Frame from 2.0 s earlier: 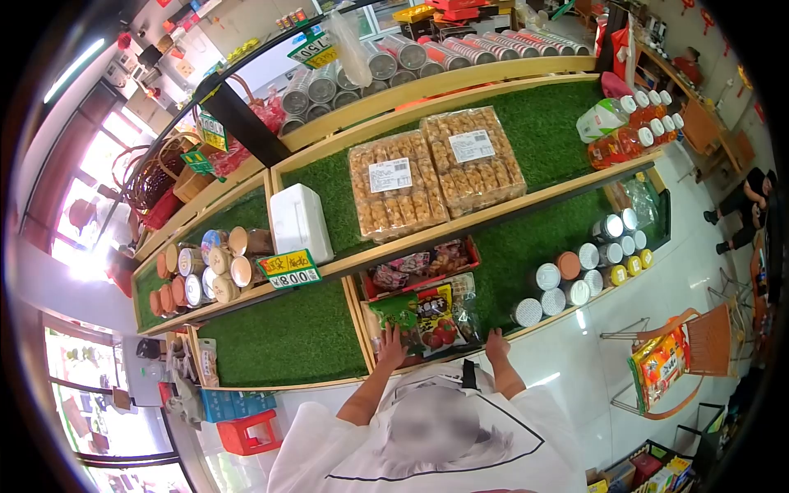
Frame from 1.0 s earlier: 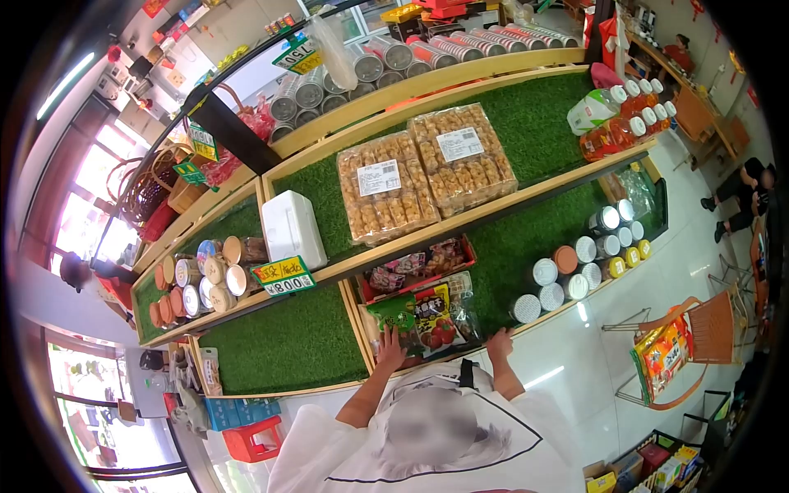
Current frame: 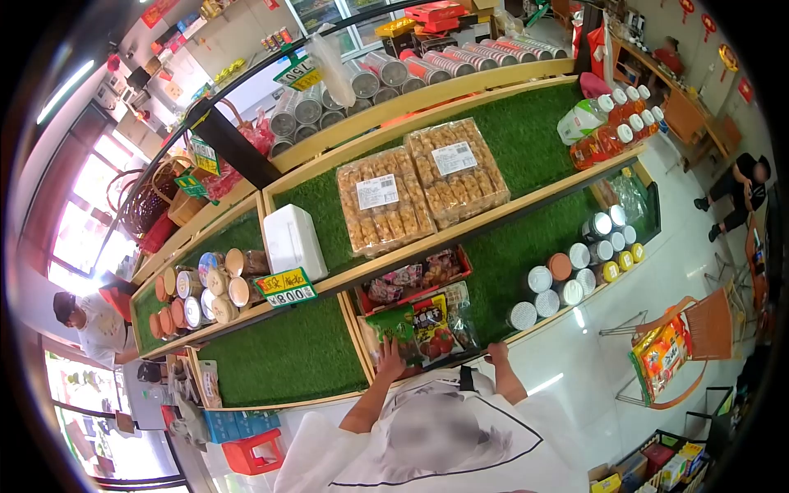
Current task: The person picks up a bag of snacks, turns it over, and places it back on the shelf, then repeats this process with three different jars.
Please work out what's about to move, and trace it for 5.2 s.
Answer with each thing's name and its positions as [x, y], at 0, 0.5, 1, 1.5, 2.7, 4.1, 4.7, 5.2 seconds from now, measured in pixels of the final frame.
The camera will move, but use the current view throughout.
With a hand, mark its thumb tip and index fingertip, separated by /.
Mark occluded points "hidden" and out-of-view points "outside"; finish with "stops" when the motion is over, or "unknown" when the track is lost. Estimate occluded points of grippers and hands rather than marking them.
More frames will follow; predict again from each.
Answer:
left hand: [403, 361]/[394, 338] [405, 360]/[395, 338] [406, 362]/[397, 339] [405, 362]/[395, 337] [388, 373]/[376, 356] [271, 451]/[272, 450] [197, 397]/[197, 396] [203, 390]/[204, 389]
right hand: [489, 345]/[488, 347] [491, 344]/[487, 344] [486, 335]/[483, 336] [487, 333]/[485, 337] [490, 405]/[494, 409] [317, 401]/[323, 403] [247, 388]/[250, 389] [205, 389]/[216, 386]

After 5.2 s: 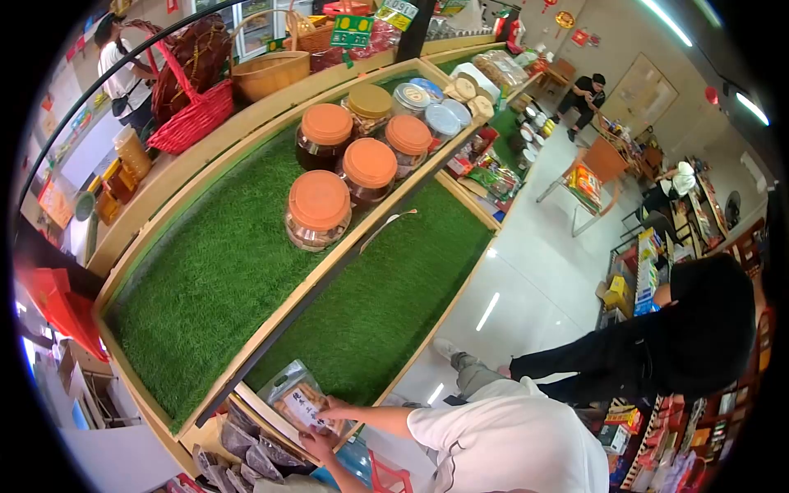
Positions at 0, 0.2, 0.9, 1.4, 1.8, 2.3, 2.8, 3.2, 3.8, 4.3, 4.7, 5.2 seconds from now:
clear snack bag with white label: [302, 403] [304, 402] [489, 315] [575, 277] [559, 233] [538, 206] [549, 187] [533, 171] [505, 158] stops
left hand: [310, 426]/[302, 431] [308, 423]/[312, 424] [482, 331]/[475, 326] [572, 280]/[560, 278] [562, 233]/[550, 233] [544, 207]/[532, 209] [559, 189]/[545, 190] [538, 180]/[526, 182] [508, 168]/[498, 173] [522, 170]/[515, 156] [521, 173]/[512, 160] [525, 172]/[510, 161]
right hand: [315, 416]/[322, 403] [316, 413]/[318, 400] [512, 319]/[500, 321] [584, 292]/[579, 288] [571, 253]/[568, 255] [556, 225]/[555, 229] [566, 203]/[563, 203] [554, 180]/[549, 176] [527, 166]/[521, 156] [520, 175]/[513, 166] [524, 174]/[516, 166] [529, 174]/[522, 169]

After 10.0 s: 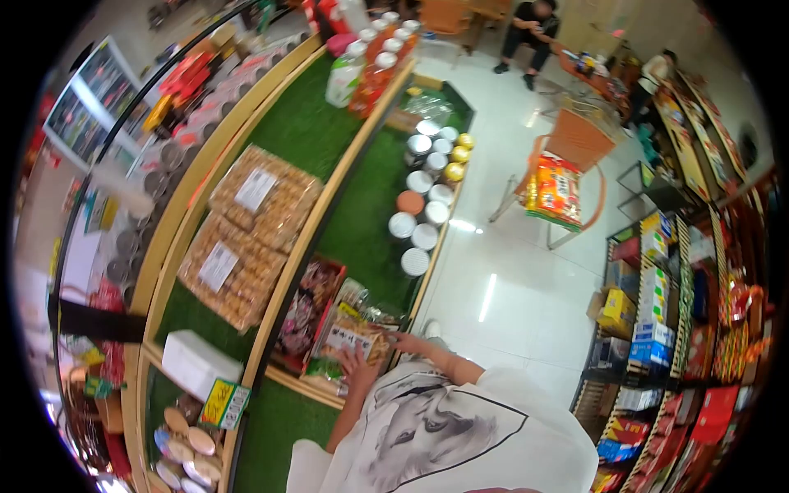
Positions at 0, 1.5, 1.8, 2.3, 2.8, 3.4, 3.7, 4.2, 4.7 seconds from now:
clear jar with silver-white lid: [414, 263] [414, 263] [414, 263] [414, 263] [414, 263] [414, 260] [410, 266] [425, 423] [400, 477]
right hand: [391, 347]/[384, 331] [389, 347]/[382, 334] [392, 345]/[386, 335] [397, 334]/[396, 327] [443, 262]/[441, 263] [418, 254]/[417, 255] [420, 265]/[419, 260] [429, 416]/[417, 414] [397, 480]/[399, 478]

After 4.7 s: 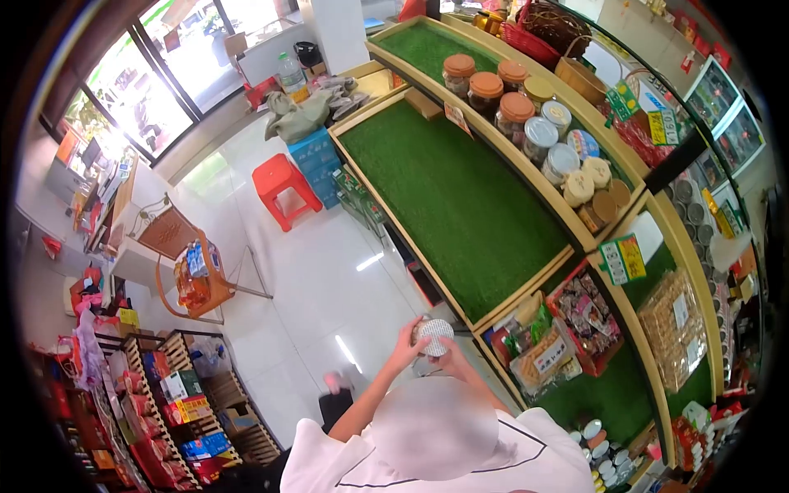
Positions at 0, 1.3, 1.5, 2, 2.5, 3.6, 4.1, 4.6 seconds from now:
clear jar with silver-white lid: [433, 336] [354, 136] [346, 132] stops
left hand: [428, 338]/[418, 318] [345, 123]/[344, 120] [340, 122]/[337, 120] [343, 137]/[344, 144] [365, 305]/[369, 305] [535, 406]/[529, 406] [582, 432]/[576, 425] [579, 432]/[579, 423]
right hand: [440, 337]/[431, 334] [354, 130]/[364, 132] [345, 128]/[353, 129] [355, 198]/[364, 199] [258, 362]/[261, 363] [521, 464]/[517, 459] [570, 445]/[568, 448] [572, 436]/[570, 437]

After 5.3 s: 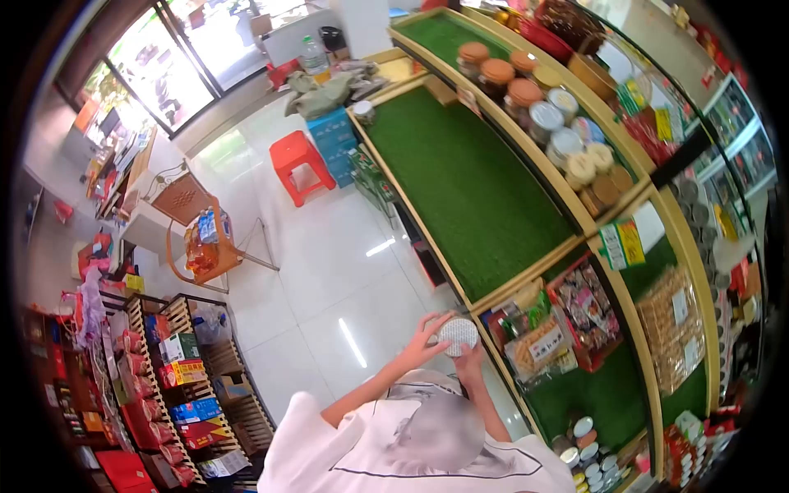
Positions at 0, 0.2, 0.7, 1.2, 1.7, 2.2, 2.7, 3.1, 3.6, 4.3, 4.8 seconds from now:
clear jar with silver-white lid: [457, 336] [418, 305] [399, 210] [390, 138] [370, 119] stops
clear jar with silver-white lid: [582, 426] [582, 426] [582, 426] [582, 426] [582, 426] [582, 426] [582, 426] [582, 426] [582, 426] [582, 426] [556, 380]
left hand: [451, 344]/[450, 317] [407, 309]/[401, 283] [387, 199]/[385, 189] [380, 128]/[378, 128] [358, 112]/[355, 111] [366, 133]/[373, 118] [421, 300]/[427, 302] [468, 342]/[472, 343] [561, 407]/[558, 406] [590, 425]/[586, 421] [568, 376]/[570, 360]
right hand: [463, 346]/[472, 329] [425, 310]/[430, 297] [405, 205]/[416, 206] [390, 127]/[399, 133] [369, 113]/[376, 118] [373, 222]/[378, 226] [308, 346]/[308, 342] [412, 399]/[410, 398] [516, 456]/[514, 450] [588, 434]/[583, 430] [569, 383]/[567, 376]

